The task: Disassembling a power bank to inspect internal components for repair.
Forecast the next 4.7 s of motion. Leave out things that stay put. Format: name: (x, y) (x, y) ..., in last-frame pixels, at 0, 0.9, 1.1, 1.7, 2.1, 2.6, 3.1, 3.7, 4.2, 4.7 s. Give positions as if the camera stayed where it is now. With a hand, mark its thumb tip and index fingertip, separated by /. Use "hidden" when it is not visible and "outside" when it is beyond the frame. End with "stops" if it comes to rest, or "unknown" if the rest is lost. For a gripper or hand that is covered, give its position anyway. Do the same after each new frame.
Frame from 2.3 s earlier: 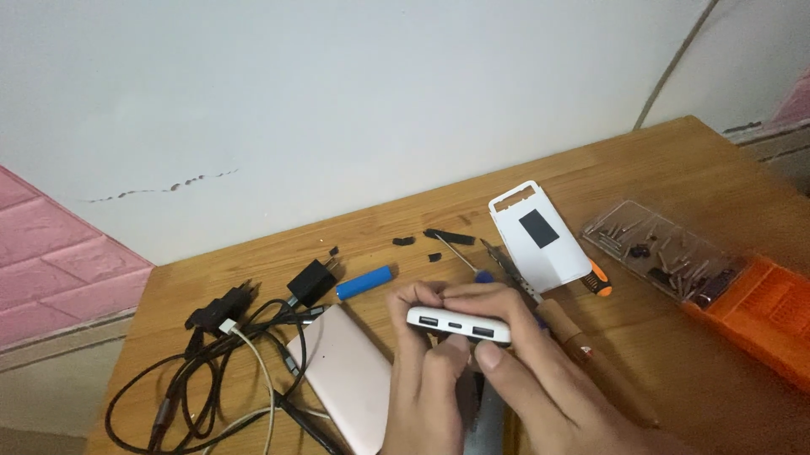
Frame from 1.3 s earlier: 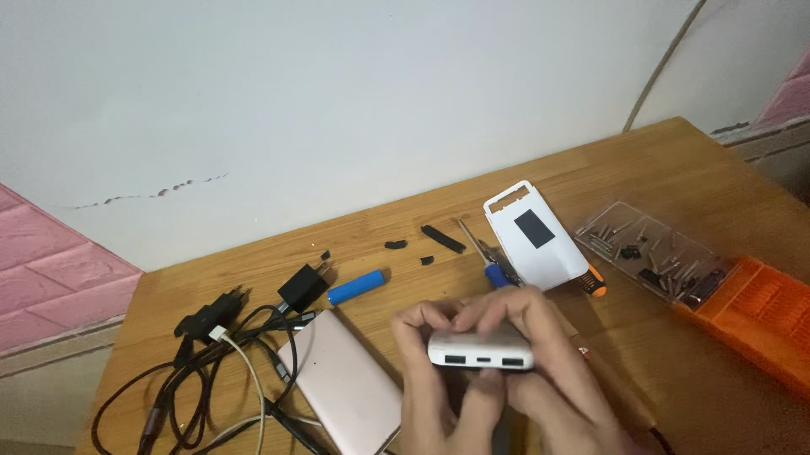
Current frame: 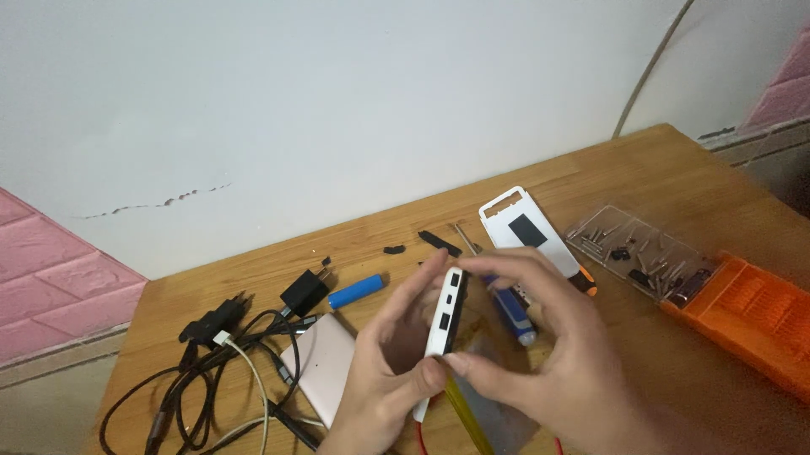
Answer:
white power bank with attached battery: (445, 326) (463, 335) (459, 332) (449, 323) (437, 315) (440, 322) (446, 323) (447, 326) (456, 328) (472, 339)
left hand: (455, 364)/(450, 261) (486, 400)/(482, 293) (480, 390)/(478, 288) (475, 380)/(468, 279) (478, 375)/(442, 266) (479, 391)/(448, 272) (483, 366)/(443, 268) (485, 371)/(440, 268) (488, 399)/(462, 273) (496, 411)/(482, 290)
right hand: (460, 368)/(467, 275) (488, 352)/(502, 279) (488, 372)/(474, 282) (469, 355)/(458, 253) (461, 359)/(446, 294) (475, 382)/(447, 292) (484, 374)/(464, 289) (481, 373)/(466, 298) (452, 401)/(457, 281) (462, 415)/(480, 285)

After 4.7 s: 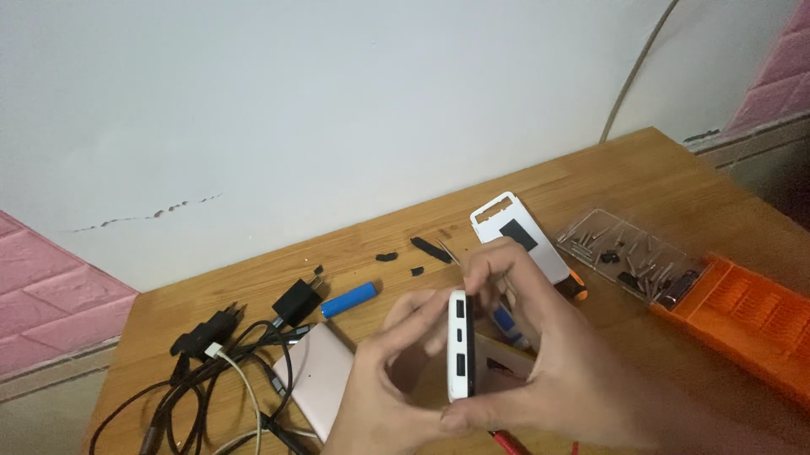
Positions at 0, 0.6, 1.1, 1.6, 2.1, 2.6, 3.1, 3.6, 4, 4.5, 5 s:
white power bank with attached battery: (461, 345) (448, 336) (444, 333) (448, 337) (449, 336) (440, 329) (442, 335) (439, 341) (442, 341) (435, 332) (435, 329)
left hand: (484, 417)/(470, 296) (496, 394)/(453, 282) (489, 392)/(462, 277) (458, 398)/(471, 280) (468, 363)/(471, 283) (444, 366)/(465, 278) (445, 372)/(470, 290) (456, 388)/(468, 289) (463, 388)/(471, 288) (448, 372)/(462, 280) (458, 370)/(458, 281)
right hand: (452, 422)/(468, 291) (467, 334)/(462, 298) (468, 326)/(468, 360) (483, 323)/(468, 330) (484, 321)/(470, 318) (468, 332)/(458, 338) (476, 346)/(459, 340) (476, 349)/(456, 340) (470, 357)/(459, 377) (458, 356)/(447, 375) (458, 368)/(449, 370)

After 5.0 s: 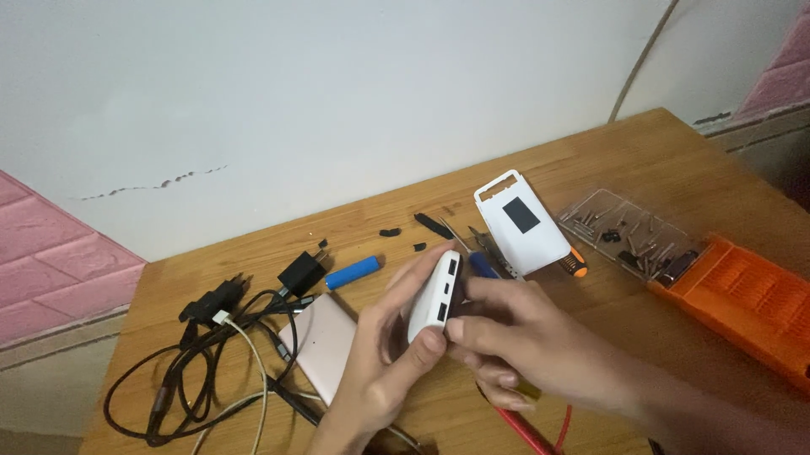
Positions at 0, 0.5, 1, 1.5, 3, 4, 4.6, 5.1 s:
white power bank with attached battery: (435, 297) (437, 296) (444, 299) (447, 300) (429, 317) (449, 318) (443, 311) (432, 297)
left hand: (456, 332)/(459, 250) (472, 340)/(452, 243) (483, 356)/(459, 246) (480, 354)/(461, 250) (452, 318)/(437, 267) (485, 365)/(439, 260) (478, 350)/(428, 258) (472, 341)/(411, 253)
right hand: (456, 335)/(448, 338) (472, 337)/(447, 328) (487, 303)/(466, 293) (491, 316)/(458, 301) (458, 304)/(439, 248) (475, 313)/(444, 246) (466, 336)/(446, 279) (466, 342)/(449, 275)

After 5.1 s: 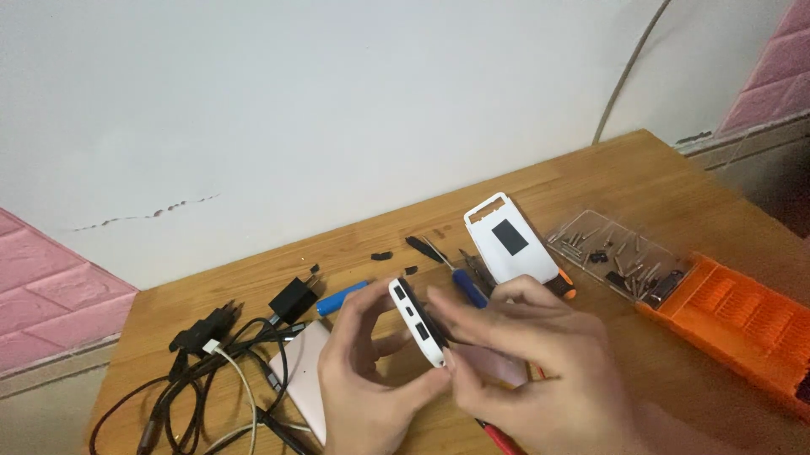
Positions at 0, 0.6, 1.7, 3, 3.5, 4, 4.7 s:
white power bank with attached battery: (420, 325) (415, 332) (425, 337) (443, 340) (454, 344) (454, 342) (460, 344)
left hand: (460, 369)/(400, 280) (461, 374)/(398, 287) (472, 378)/(398, 289) (479, 382)/(416, 291) (470, 374)/(430, 299) (472, 373)/(442, 288) (481, 376)/(446, 292)
right hand: (455, 370)/(436, 304) (455, 386)/(436, 329) (447, 341)/(437, 321) (454, 318)/(463, 345) (461, 346)/(443, 319) (471, 351)/(445, 316) (473, 353)/(445, 325)

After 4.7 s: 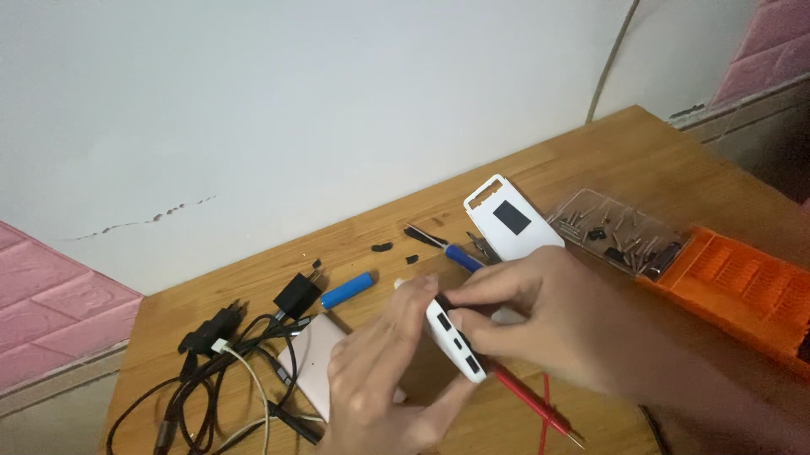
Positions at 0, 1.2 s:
white power bank with attached battery: (452, 336) (424, 341)
left hand: (475, 367)/(435, 285) (362, 314)/(412, 294)
right hand: (464, 344)/(437, 318) (459, 277)/(423, 291)

